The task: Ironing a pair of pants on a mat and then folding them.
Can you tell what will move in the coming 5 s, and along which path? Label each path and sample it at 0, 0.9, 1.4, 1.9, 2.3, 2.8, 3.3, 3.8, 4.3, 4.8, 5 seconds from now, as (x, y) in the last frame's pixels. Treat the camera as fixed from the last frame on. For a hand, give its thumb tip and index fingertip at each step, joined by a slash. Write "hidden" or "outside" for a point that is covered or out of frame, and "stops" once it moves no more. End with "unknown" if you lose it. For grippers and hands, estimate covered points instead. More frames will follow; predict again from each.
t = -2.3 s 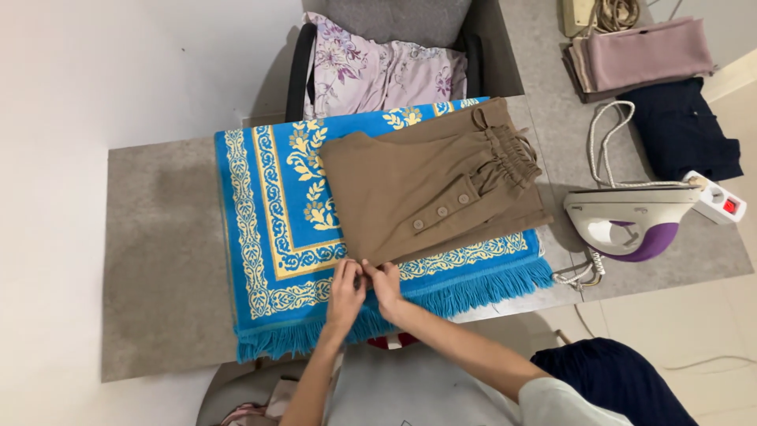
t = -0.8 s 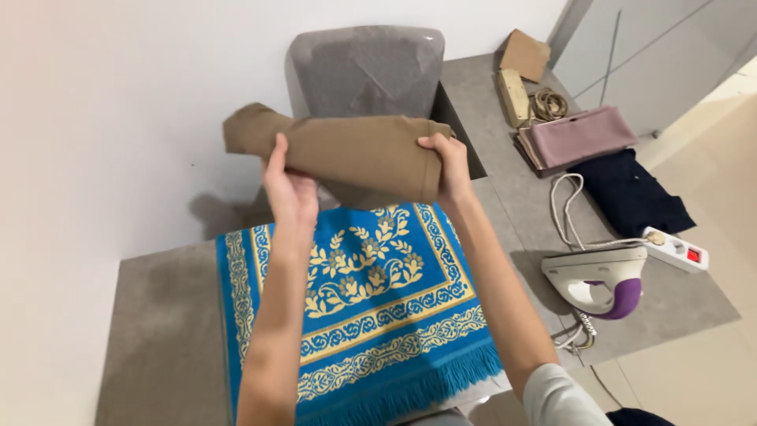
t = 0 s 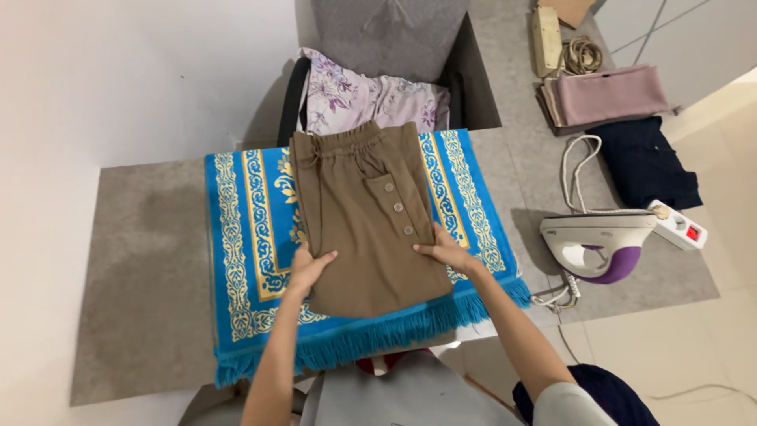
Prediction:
brown drawstring pants: (367, 222) (362, 236) (363, 227) (362, 226) (366, 228) (363, 227) (367, 227) (368, 227) (365, 229) (362, 196) (357, 166)
left hand: (335, 253)/(321, 238) (332, 174)/(322, 174) (360, 160)/(350, 136) (342, 199)/(329, 173) (337, 234)/(321, 237) (329, 286)/(328, 277) (324, 315)/(318, 316) (297, 298)/(328, 273) (300, 320)/(333, 283) (298, 241)/(298, 232) (293, 162)/(296, 168)
right hand: (413, 247)/(424, 220) (388, 164)/(395, 170) (361, 159)/(361, 132) (392, 175)/(397, 151) (406, 206)/(417, 213) (417, 262)/(426, 264) (430, 297)/(421, 282) (449, 272)/(416, 253) (440, 276)/(407, 259) (438, 227)/(412, 219) (413, 162)/(412, 166)

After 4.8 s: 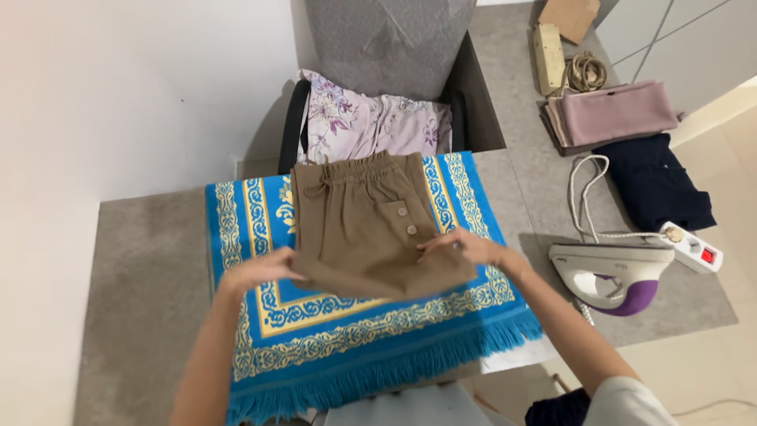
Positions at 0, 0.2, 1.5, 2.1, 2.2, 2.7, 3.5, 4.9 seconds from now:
brown drawstring pants: (369, 231) (362, 198) (359, 190) (357, 206) (363, 205) (359, 195) (359, 196) (366, 266)
left hand: (303, 279)/(303, 268) (296, 196)/(299, 200) (294, 209)/(300, 207) (372, 209)/(362, 185) (383, 214)/(382, 189) (337, 220)/(322, 195) (325, 221)/(299, 205) (300, 223)/(291, 229)
right hand: (451, 265)/(423, 257) (422, 195)/(420, 196) (420, 173)/(419, 171) (384, 201)/(389, 175) (383, 207)/(388, 180) (395, 193)/(410, 171) (408, 178)/(432, 171) (408, 202)/(415, 210)

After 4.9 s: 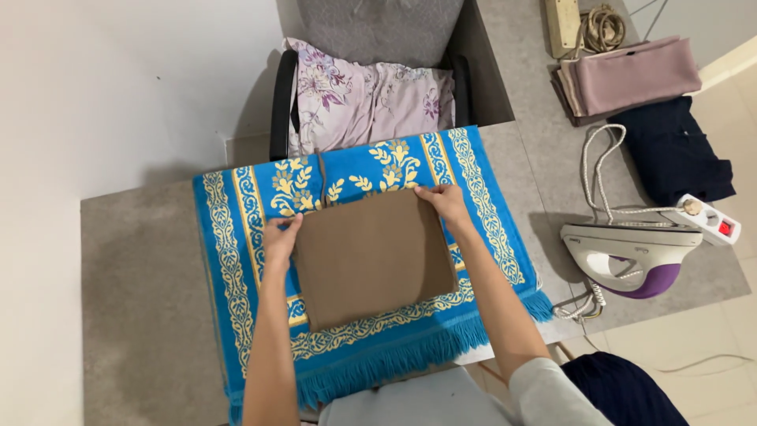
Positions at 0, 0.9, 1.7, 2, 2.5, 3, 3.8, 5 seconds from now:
brown drawstring pants: (373, 258) (377, 254) (372, 256) (369, 256) (369, 252) (406, 276) (577, 407) (647, 416)
left hand: (300, 214)/(291, 220) (357, 224)/(330, 206) (354, 246)/(334, 221) (338, 264)/(314, 240) (319, 276)/(315, 271) (349, 280)/(353, 272) (600, 405)/(590, 377) (719, 394)/(725, 381)
right hand: (417, 189)/(423, 197) (414, 184)/(424, 179) (415, 213)/(433, 190) (372, 244)/(374, 212) (424, 236)/(431, 245) (474, 303)/(464, 290) outside outside

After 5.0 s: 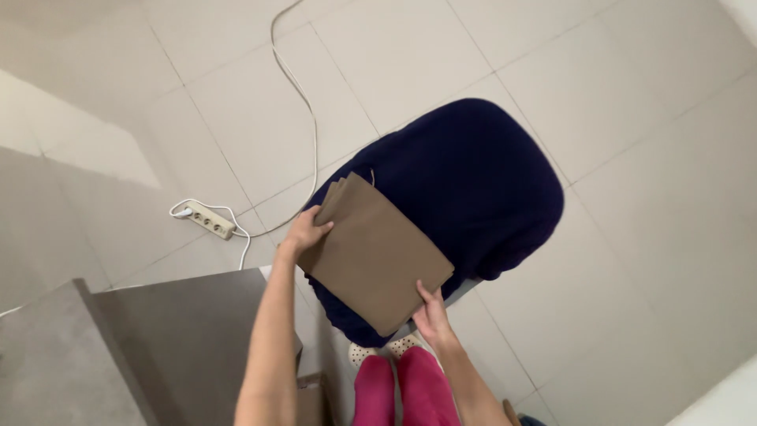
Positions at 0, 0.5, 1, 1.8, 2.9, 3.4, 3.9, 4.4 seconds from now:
brown drawstring pants: (373, 252) (391, 256) (382, 241) (400, 246) (400, 246) (400, 246) (400, 246) hidden
left hand: (332, 223)/(322, 206) (344, 203)/(341, 201) (356, 203)/(337, 187) (356, 260)/(362, 253) (286, 389)/(292, 382) outside outside outside
right hand: (419, 282)/(424, 268) (440, 278)/(441, 269) (432, 265)/(431, 258) (394, 274)/(389, 292) (302, 372)/(319, 379) outside outside outside

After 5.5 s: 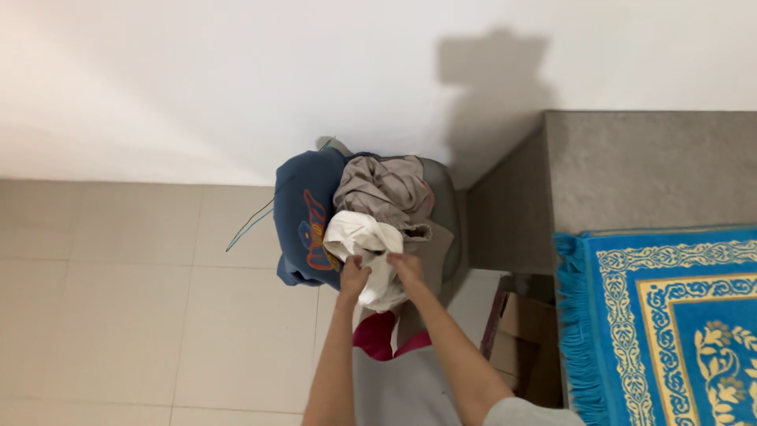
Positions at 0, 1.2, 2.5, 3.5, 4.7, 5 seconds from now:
beige trousers: (384, 193) (391, 209) (493, 194) outside outside outside
white garment: (364, 246) (360, 254) (435, 298) stops
left hand: (371, 265)/(360, 254) (367, 252)/(357, 221) (464, 218)/(456, 181) outside outside outside
right hand: (385, 258)/(386, 254) (397, 232)/(416, 215) (676, 132)/(674, 169) outside outside outside

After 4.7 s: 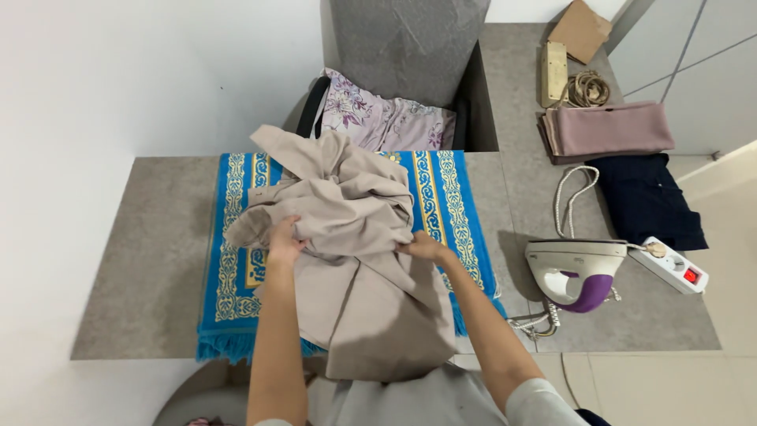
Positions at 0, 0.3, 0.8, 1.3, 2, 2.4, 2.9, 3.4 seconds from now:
beige trousers: (349, 237) (347, 229) (298, 98) (330, 193) (299, 214) (271, 222) (282, 218) (296, 217)
left hand: (298, 211)/(295, 207) (250, 129)/(269, 119) (127, 93)/(146, 72) (237, 230)/(227, 227) (207, 272)/(184, 278) (130, 260)/(114, 261) (281, 218)/(263, 194) (406, 209)/(406, 182)
right hand: (397, 250)/(405, 244) (372, 237)/(391, 216) (475, 95)/(468, 85) (443, 236)/(436, 216) (419, 264)/(406, 247) (418, 269)/(407, 254) (443, 236)/(443, 230) (457, 243)/(477, 236)

